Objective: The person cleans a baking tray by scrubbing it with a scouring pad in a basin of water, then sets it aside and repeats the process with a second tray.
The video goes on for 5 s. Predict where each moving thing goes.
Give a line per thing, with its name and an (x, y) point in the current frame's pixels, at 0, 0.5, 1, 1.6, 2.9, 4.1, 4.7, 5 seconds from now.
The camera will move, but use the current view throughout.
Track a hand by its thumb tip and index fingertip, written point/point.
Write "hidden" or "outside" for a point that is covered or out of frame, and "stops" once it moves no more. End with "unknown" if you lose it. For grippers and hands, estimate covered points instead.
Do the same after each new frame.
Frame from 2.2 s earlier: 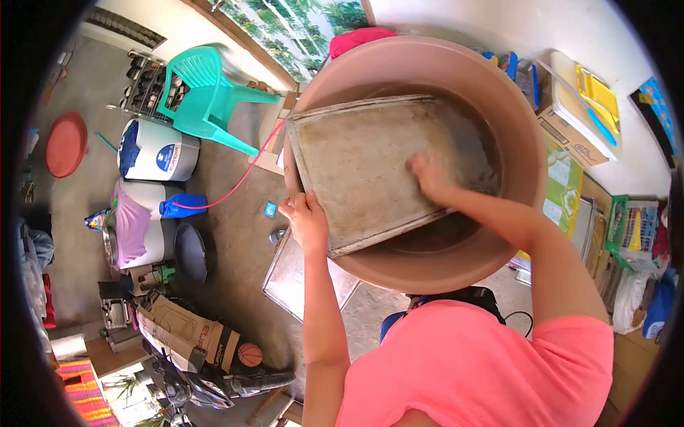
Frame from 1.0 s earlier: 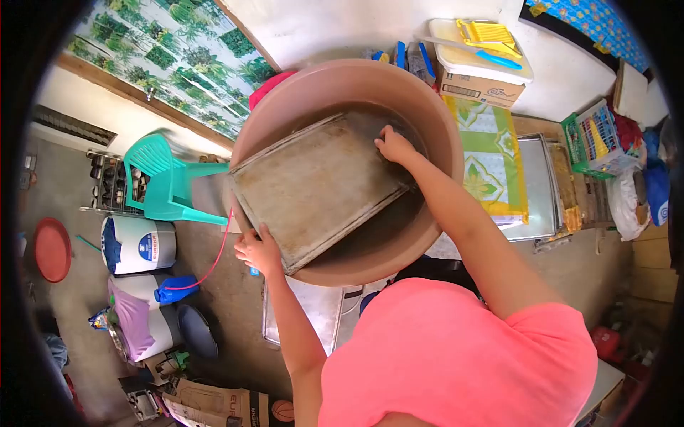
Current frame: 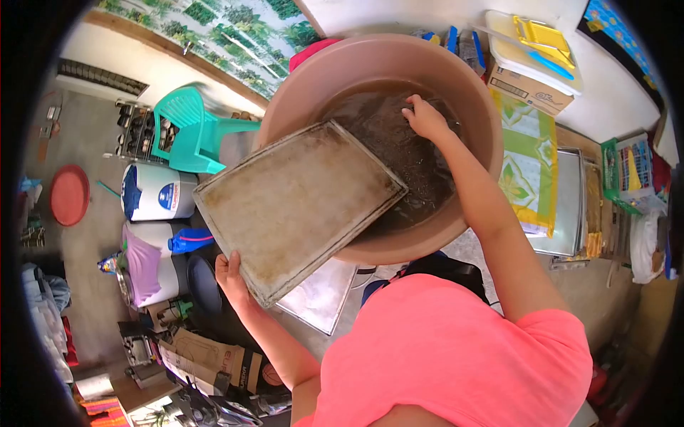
stained metal baking tray: (299, 208) (318, 197) (317, 194) (285, 152) (306, 86) (312, 168) (329, 176) (331, 176)
steel wool scouring pad: (411, 108) (399, 115) (390, 120) (406, 102) hidden (412, 75) (407, 79) (405, 79)
left hand: (232, 252)/(234, 257) (254, 268)/(260, 270) (257, 267)/(264, 271) (221, 235)/(230, 237) (198, 164)/(210, 171) (215, 239)/(199, 201) (231, 247)/(226, 219) (202, 239)/(211, 215)
right hand: (405, 110)/(410, 101) (393, 116)/(395, 111) (383, 120)/(384, 118) (394, 102)/(384, 101) (436, 70)/(428, 72) (411, 96)/(410, 87) (405, 104)/(402, 93) (406, 97)/(403, 91)

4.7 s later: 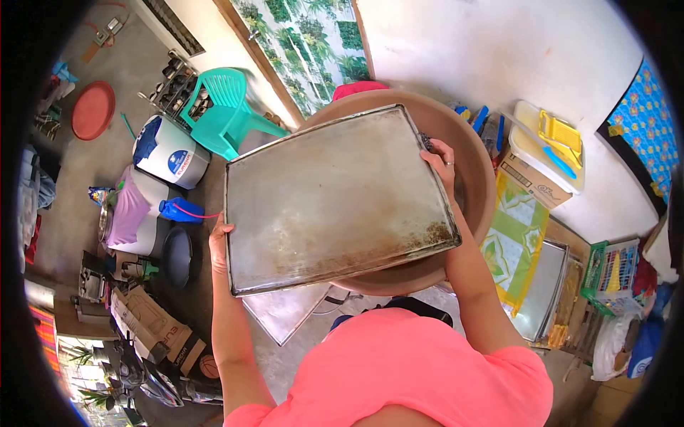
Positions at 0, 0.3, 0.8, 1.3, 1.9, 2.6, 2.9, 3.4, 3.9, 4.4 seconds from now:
stained metal baking tray: (337, 201) (338, 202) (338, 144) (330, 198) (326, 209) (334, 223) (323, 218) (324, 216) (336, 217) (338, 219)
steel wool scouring pad: (427, 144) (426, 143) (428, 181) (418, 196) (408, 210) (314, 196) (356, 165) (355, 160) (395, 192) (377, 241)
left hand: (231, 227)/(235, 203) (209, 210)/(223, 193) (244, 139)/(230, 137) (253, 168)/(244, 161) (251, 193)/(240, 191) (279, 219)/(261, 209) (282, 220)/(259, 211) (283, 217)/(258, 209) (276, 219)/(256, 210) (279, 213)/(261, 208)
right hand: (419, 164)/(419, 154) (421, 158)/(421, 152) (427, 153)/(432, 148) (398, 187)/(416, 194) (412, 214)/(408, 202) (315, 204)/(313, 192) (359, 167)/(354, 159) (358, 165)/(358, 160) (400, 193)/(398, 187) (374, 257)/(377, 248)

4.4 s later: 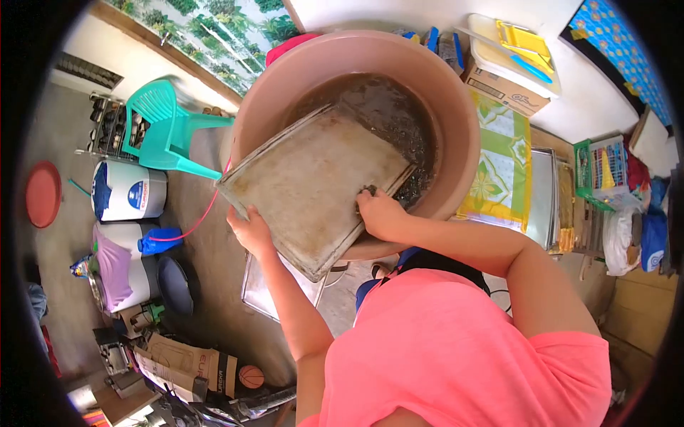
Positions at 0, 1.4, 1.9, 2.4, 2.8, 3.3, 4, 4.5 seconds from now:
stained metal baking tray: (315, 187) (225, 161) (222, 166) (252, 208) (286, 233) (290, 239) (268, 296) (286, 268)
steel wool scouring pad: (366, 196) (357, 163) (358, 162) (362, 161) hidden hidden (397, 194) (402, 194)
left hand: (250, 206)/(230, 207) (109, 209)/(101, 199) (135, 246)/(136, 244) (126, 301)/(134, 285) (209, 316)/(189, 293) (244, 306)/(252, 303) (255, 360)/(262, 356) (262, 322)/(269, 323)
right hand: (369, 215)/(368, 204) (347, 137)/(345, 133) (349, 129)/(351, 125) (351, 148)/(347, 140) (357, 147)/(345, 141) (309, 168)/(296, 166) (385, 193)/(390, 177) (392, 189)/(399, 179)

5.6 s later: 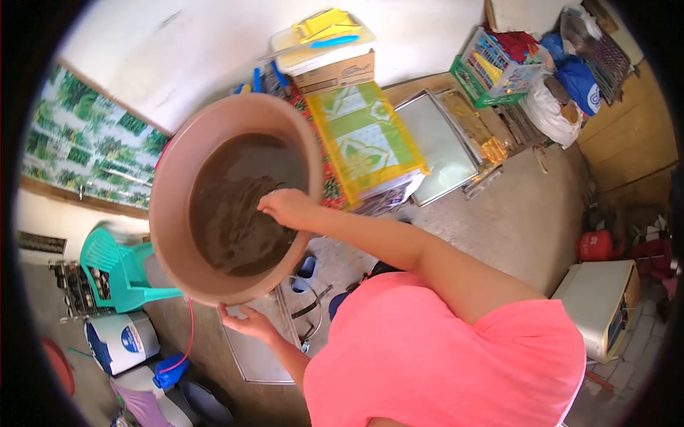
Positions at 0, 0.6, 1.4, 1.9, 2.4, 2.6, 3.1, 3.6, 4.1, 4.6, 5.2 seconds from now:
light silver baking tray: (433, 147) (433, 147) (428, 141) (440, 109) (419, 134) (422, 135) (419, 142) (433, 123) (442, 117) (427, 61) (440, 33)
dark burnt baking tray: hidden hidden hidden (472, 91) (472, 91) (472, 91) (472, 91) (472, 91) (472, 91) (472, 91) (437, 118)
left hand: (238, 301)/(222, 303) (376, 157)/(360, 136) (441, 159)/(441, 155) (443, 114)/(427, 118) (427, 145)/(415, 131) (429, 144)/(416, 131) (432, 110)/(415, 91) (411, 116)/(404, 110) (408, 101)/(413, 104) (439, 57)/(430, 52) (441, 18)/(440, 14)
right hand: (266, 223)/(262, 208) (444, 143)/(452, 135) (469, 165)/(475, 171) (466, 138)/(472, 142) (452, 181)/(453, 173) (454, 167)/(455, 160) (440, 176)/(433, 190) (470, 152)/(462, 156) (476, 143)/(470, 149) (438, 110)/(429, 117) (467, 159)/(472, 150)

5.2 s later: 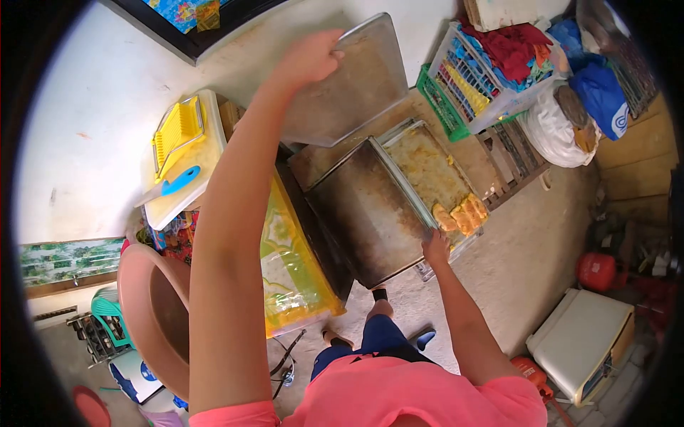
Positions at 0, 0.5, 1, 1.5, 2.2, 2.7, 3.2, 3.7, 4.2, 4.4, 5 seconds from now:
light silver baking tray: (347, 85) (328, 100) (330, 94) (323, 95) stops
dark burnt baking tray: (369, 213) (367, 209) (369, 211) (367, 224) (363, 268) outside outside outside (166, 405) (160, 398) (154, 389)
left hand: (341, 54)/(342, 40) (327, 67)/(330, 52) (307, 87)/(305, 63) (354, 202)/(347, 184) (302, 247)/(283, 230) (200, 260)/(208, 235) (120, 365)/(122, 355) (160, 412)/(164, 405) (165, 423)/(170, 420) (157, 421)/(163, 419) (158, 394)/(164, 393)
right hand: (423, 244)/(433, 228) (426, 245)/(439, 233) (428, 243)/(442, 238) (415, 247)/(423, 250) (459, 276)/(477, 278) (518, 380)/(576, 349) (82, 370)/(94, 362) (114, 344)/(110, 319) (179, 304)/(174, 287) (190, 327)/(177, 304) (214, 349)/(218, 341)

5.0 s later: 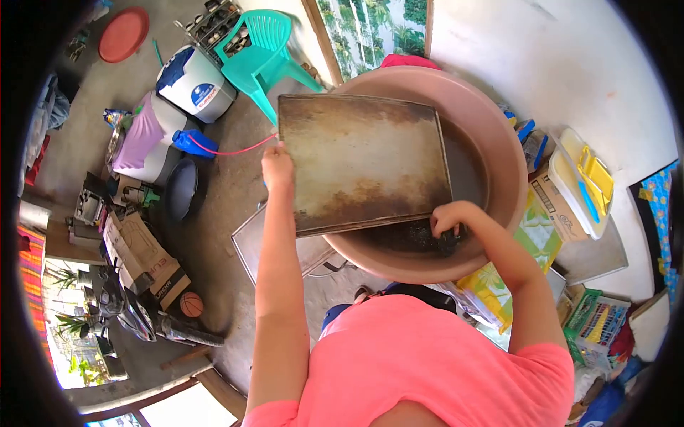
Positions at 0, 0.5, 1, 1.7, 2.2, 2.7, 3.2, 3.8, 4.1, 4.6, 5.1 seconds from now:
steel wool scouring pad: (447, 241) (446, 187) (420, 193) (369, 210) (428, 200) (370, 216) (431, 205) (349, 217) (373, 212) (399, 193) (375, 217)
dark burnt baking tray: (363, 162) (377, 179) (368, 180) (366, 177) (367, 175) stops
left hand: (280, 142)/(282, 151) (325, 168)/(302, 161) (321, 171)/(303, 157) stops
right hand: (438, 238)/(436, 235) (437, 197)/(447, 185) (418, 197)/(425, 187) (381, 222)/(375, 211) (432, 205)/(428, 199) (377, 223)/(372, 210) (436, 207)/(430, 199) (368, 225)/(358, 219) (389, 213)/(382, 208) (403, 200)/(406, 194) (383, 227)/(378, 221)

